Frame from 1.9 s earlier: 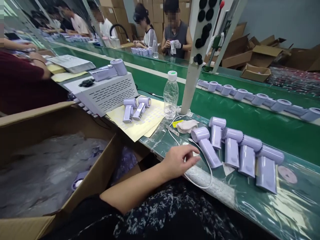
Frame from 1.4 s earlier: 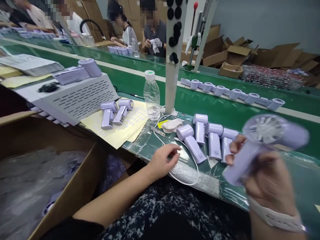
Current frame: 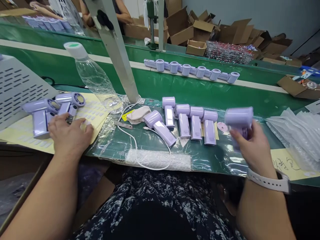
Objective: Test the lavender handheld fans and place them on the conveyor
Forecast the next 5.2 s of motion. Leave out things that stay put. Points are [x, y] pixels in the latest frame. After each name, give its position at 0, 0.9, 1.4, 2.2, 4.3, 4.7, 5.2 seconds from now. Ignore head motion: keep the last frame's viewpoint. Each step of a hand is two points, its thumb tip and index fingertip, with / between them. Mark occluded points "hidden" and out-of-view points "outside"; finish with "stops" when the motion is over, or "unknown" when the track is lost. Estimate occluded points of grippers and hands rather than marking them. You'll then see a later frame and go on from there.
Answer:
lavender handheld fan: [239, 124] [242, 131] hidden hidden hidden hidden hidden
lavender handheld fan: [196, 121] [149, 132] [72, 139] [85, 134] [97, 135] [157, 142] [144, 132]
lavender handheld fan: [210, 126] [164, 117] [95, 123] [114, 116] [125, 122] [158, 111] [187, 128]
white charging cable: [153, 169] [153, 169] [148, 181] [135, 197] [187, 157] [160, 181] [160, 181]
left hand: [91, 123]/[84, 121] [131, 142]/[155, 126] [13, 142]/[95, 135] [12, 136]/[105, 133] [47, 129]/[113, 135] [129, 162]/[143, 138] [147, 151]/[150, 136]
right hand: [228, 129]/[231, 125] [152, 154]/[158, 136] [136, 138]/[136, 146] [130, 163]/[136, 176] [186, 114]/[190, 125] [156, 146]/[155, 130] [174, 143]/[173, 138]

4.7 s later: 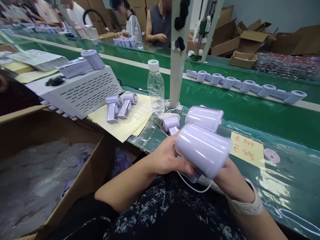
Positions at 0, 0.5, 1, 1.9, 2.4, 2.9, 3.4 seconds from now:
lavender handheld fan: [202, 152] [191, 139] [193, 140] [186, 139] [192, 141] [193, 142] [204, 151]
lavender handheld fan: [204, 121] [233, 148] [219, 147] [217, 151] [223, 152] [227, 152] [238, 163]
left hand: [190, 165]/[194, 145] [201, 159]/[198, 144] [201, 159]/[196, 150] [194, 149]/[192, 143] [201, 151]/[195, 147] [204, 152]/[194, 143] [198, 148]/[194, 143]
right hand: [205, 156]/[199, 139] [225, 159]/[221, 153] [213, 158]/[206, 153] [217, 157]/[209, 156] [223, 158]/[214, 159] [232, 158]/[218, 160] [241, 164]/[225, 154]

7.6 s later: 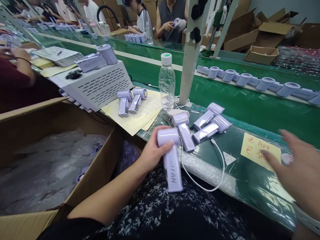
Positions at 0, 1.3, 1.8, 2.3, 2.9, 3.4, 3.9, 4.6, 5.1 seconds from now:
lavender handheld fan: [170, 155] [188, 158] [183, 159] [163, 138] outside stops
lavender handheld fan: [184, 129] [184, 129] [184, 129] [184, 129] [187, 129] [198, 130] [170, 115] [162, 119] [160, 125]
lavender handheld fan: [213, 128] [213, 128] [213, 128] [213, 128] [213, 128] [209, 137] [185, 112] [179, 114] [178, 117]
white charging cable: [205, 190] [205, 190] [205, 190] [205, 190] [205, 190] [205, 190] [196, 190] [187, 187] [191, 193]
white wiping cloth: [176, 113] [184, 128] [180, 115] [166, 116] stops
left hand: [176, 142]/[167, 130] [183, 156]/[173, 121] [175, 156]/[164, 125] [151, 133]/[138, 117] [187, 126]/[184, 111] [194, 123]/[205, 132] [157, 106]/[180, 122] [147, 105]/[171, 122] [144, 121]/[174, 125]
right hand: [259, 149]/[274, 131] [170, 128]/[173, 126] [168, 110]/[169, 118] [154, 122]/[160, 102] [249, 135]/[253, 125] [219, 125]/[222, 117] [191, 152]/[193, 162] [189, 145]/[186, 158] [199, 146]/[198, 158]

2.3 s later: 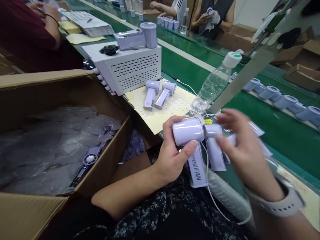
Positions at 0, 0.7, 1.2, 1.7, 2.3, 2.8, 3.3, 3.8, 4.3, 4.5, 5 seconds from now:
lavender handheld fan: [193, 147] outside stops
lavender handheld fan: [214, 145] [222, 145] [247, 155] [228, 131] [216, 133] [217, 142] [235, 141] [255, 163] [250, 161] [246, 158] [245, 158]
lavender handheld fan: [260, 151] [260, 151] [255, 164] [250, 133] [239, 133] [243, 138] [293, 167] [301, 185] [298, 185] [290, 182] [281, 181]
white charging cable: [233, 221] [233, 221] [233, 221] [229, 222] [221, 216] [227, 226] [259, 218] stops
left hand: [201, 147]/[186, 122] [224, 141]/[223, 123] [254, 149]/[251, 157] [231, 121]/[232, 140] [211, 115]/[219, 137] [213, 137]/[228, 145] [237, 146]/[235, 146] [275, 196]/[258, 173] [269, 194]/[257, 172] [266, 186]/[251, 163] [267, 178]/[243, 162]
right hand: [204, 134]/[210, 110] [297, 173]/[301, 161] [274, 155]/[275, 145] [236, 179]/[234, 190] [239, 172]/[227, 184] [255, 179]/[246, 190] [274, 182]/[269, 171] [294, 199]/[283, 184] [295, 202]/[278, 184] [287, 196]/[272, 180] [282, 189]/[267, 181]

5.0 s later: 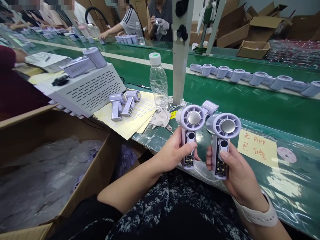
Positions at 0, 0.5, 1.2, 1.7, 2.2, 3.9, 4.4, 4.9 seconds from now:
lavender handheld fan: [190, 133] [199, 134] [198, 140] [217, 150] [224, 147] hidden hidden hidden
lavender handheld fan: [223, 141] [226, 142] [225, 147] [231, 152] [252, 154] hidden hidden hidden
left hand: [199, 143]/[192, 137] [199, 142]/[194, 136] [188, 128]/[191, 134] [208, 148]/[211, 146] [206, 143]/[210, 137] unknown
right hand: [219, 148]/[214, 145] [224, 145]/[215, 146] [232, 141]/[214, 141] [238, 143]/[223, 150] [263, 150]/[248, 145] unknown

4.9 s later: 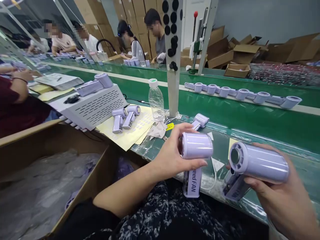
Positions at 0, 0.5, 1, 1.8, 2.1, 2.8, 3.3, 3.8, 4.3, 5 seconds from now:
lavender handheld fan: [195, 159] [219, 169] hidden hidden [196, 166] [258, 165] [268, 162] [280, 159] hidden hidden
lavender handheld fan: hidden [248, 178] [255, 187] [213, 152] [219, 145] [272, 159] hidden hidden hidden hidden
lavender handheld fan: [199, 122] [199, 122] [199, 122] [199, 122] [199, 122] [199, 122] [199, 122] [183, 118] [169, 125] [142, 117]
lavender handheld fan: [131, 116] [131, 116] [131, 116] [131, 116] [131, 116] [131, 116] [131, 111] [150, 130] [167, 135] [149, 126]
white charging cable: [209, 188] [209, 188] [209, 188] [209, 188] [209, 188] [209, 188] [209, 188] [209, 188] [192, 191] [164, 189]
left hand: [208, 164]/[193, 130] [210, 180]/[215, 167] unknown

